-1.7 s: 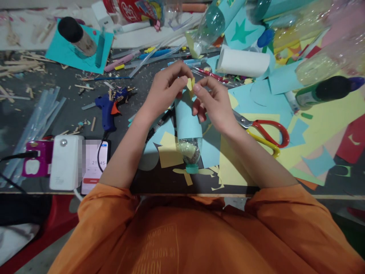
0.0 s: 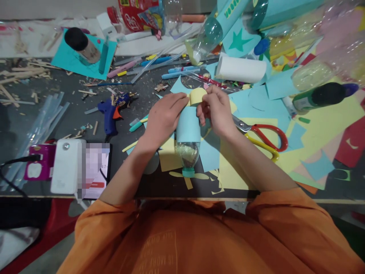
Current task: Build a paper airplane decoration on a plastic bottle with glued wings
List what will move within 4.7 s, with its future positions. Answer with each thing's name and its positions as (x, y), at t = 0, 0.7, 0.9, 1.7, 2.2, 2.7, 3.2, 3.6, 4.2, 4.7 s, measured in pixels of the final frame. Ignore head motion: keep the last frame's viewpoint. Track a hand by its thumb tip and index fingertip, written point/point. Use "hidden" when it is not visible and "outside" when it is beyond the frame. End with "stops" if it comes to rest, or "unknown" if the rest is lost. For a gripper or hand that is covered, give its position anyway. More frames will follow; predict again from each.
yellow paper airplane tail piece: (194, 97) (188, 96) (189, 97) (187, 99) (187, 99) (185, 98) (186, 98) (190, 98) (190, 98) (193, 97)
left hand: (182, 107)/(191, 103) (175, 111)/(185, 104) (177, 111)/(186, 105) (177, 111)/(186, 105) (177, 111)/(187, 105) (178, 111)/(186, 106) (177, 111)/(186, 105) (178, 113)/(189, 102) (179, 114)/(191, 101) (184, 120)/(193, 100)
right hand: (196, 90)/(205, 99) (195, 91)/(201, 101) (196, 89)/(202, 102) (200, 100)/(186, 98) (198, 104)/(185, 99) (192, 108)/(182, 102) (197, 114)/(183, 109) stops

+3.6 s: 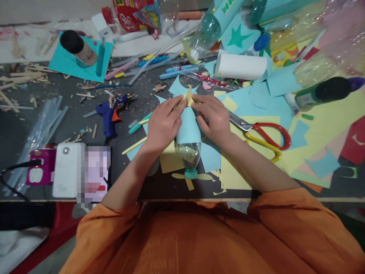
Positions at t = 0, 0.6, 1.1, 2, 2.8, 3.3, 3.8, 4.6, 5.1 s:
yellow paper airplane tail piece: (189, 97) (189, 98) (192, 97) (190, 97) (187, 97) (187, 96) (186, 97) (187, 98) (217, 100)
left hand: (177, 114)/(188, 102) (178, 114)/(190, 100) (183, 121)/(192, 100) (188, 122)/(192, 106) (187, 123)/(188, 107) (187, 125)/(187, 109) (187, 125)/(187, 109) (191, 126)/(192, 110) (191, 127)/(189, 112)
right hand: (196, 113)/(185, 109) (195, 112)/(184, 106) (194, 113)/(184, 108) (195, 113)/(183, 107) (195, 112)/(180, 104) (194, 111)/(182, 104) (191, 111)/(180, 106) (189, 106)/(187, 108) (208, 104)/(209, 103)

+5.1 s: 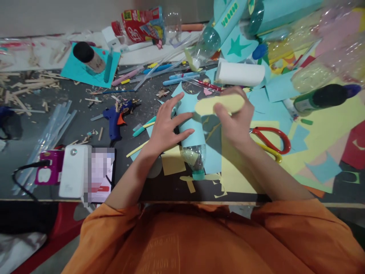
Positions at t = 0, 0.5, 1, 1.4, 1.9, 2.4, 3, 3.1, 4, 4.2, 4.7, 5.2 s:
yellow paper airplane tail piece: (218, 105) (196, 155) (197, 155) (196, 155) (196, 154) (196, 154) (195, 154) (195, 155) (211, 140) (218, 109) (200, 94) (196, 97)
blue hot glue gun: (115, 116) (119, 115) (106, 91) (150, 97) (158, 100) (154, 101) (148, 101) (139, 107) (110, 117) stops
left hand: (193, 131)/(191, 116) (120, 115)/(116, 116) (121, 114)/(113, 105) (160, 110)/(147, 106) (171, 111)/(152, 105) (167, 112)/(145, 108) (158, 116)/(144, 114) (148, 118)/(137, 115) (184, 123)/(177, 130) (188, 123)/(185, 128) (189, 130)/(196, 126) (188, 131)/(196, 126)
right hand: (209, 109)/(210, 108) (196, 154)/(196, 156) (195, 153)/(197, 156) (193, 154)/(196, 156) (195, 153)/(194, 157) (193, 153)/(193, 157) (192, 154)/(194, 156) (193, 154)/(194, 156) (206, 140)/(203, 140) (211, 109)/(207, 102) (197, 93)/(197, 83) (195, 96)/(191, 85)

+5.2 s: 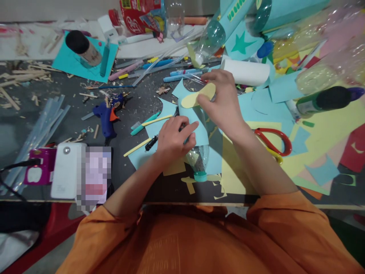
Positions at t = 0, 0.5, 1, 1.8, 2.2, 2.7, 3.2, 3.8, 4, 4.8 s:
yellow paper airplane tail piece: (198, 95) (195, 97) (192, 98) (191, 99) (190, 100) (193, 98) stops
left hand: (190, 130)/(197, 125) (189, 131)/(198, 125) (188, 130)/(196, 126) (195, 133)/(190, 107) (194, 134)/(192, 109) (193, 135)/(194, 106) (189, 118)/(187, 99) (189, 119)/(188, 106) stops
right hand: (197, 94)/(193, 82) (193, 96)/(190, 89) (194, 92)/(198, 94) (196, 111)/(190, 101) (197, 111)/(190, 103) (196, 112)/(189, 103) (194, 111)/(188, 98) (194, 112)/(190, 96) (196, 113)/(194, 94) (195, 111)/(188, 107)

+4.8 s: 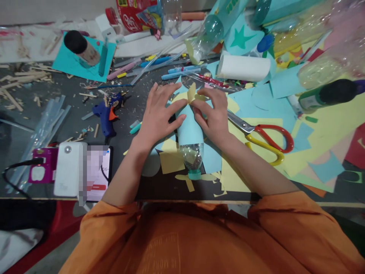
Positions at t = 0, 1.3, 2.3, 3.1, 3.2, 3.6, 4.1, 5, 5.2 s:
left hand: (186, 116)/(187, 102) (185, 114)/(188, 98) (186, 116)/(189, 104) (185, 115)/(189, 105) (185, 114)/(187, 103) (177, 108)/(178, 95) (184, 116)/(184, 98) (185, 117)/(184, 93) (185, 117)/(185, 93)
right hand: (193, 108)/(187, 105) (192, 109)/(185, 97) (192, 109)/(186, 101) (192, 108)/(185, 101) (193, 108)/(185, 100) (192, 109)/(186, 94) stops

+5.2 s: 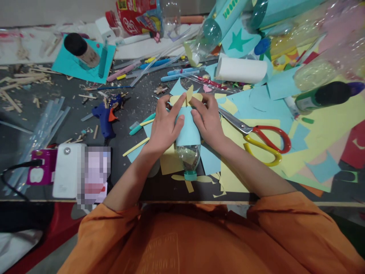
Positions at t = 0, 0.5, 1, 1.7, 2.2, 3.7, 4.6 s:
yellow paper airplane tail piece: (188, 97) (187, 97) (188, 97) (185, 98) (185, 99) (184, 101) (196, 98)
left hand: (184, 118)/(184, 95) (185, 118)/(185, 102) (184, 117)/(184, 102) (183, 123)/(182, 103) (183, 125)/(182, 101) (185, 125)/(184, 107) (159, 120)/(157, 120)
right hand: (193, 113)/(184, 97) (192, 112)/(184, 101) (193, 113)/(186, 103) (191, 115)/(184, 101) (191, 116)/(182, 99) (189, 118)/(183, 108) (204, 113)/(204, 91)

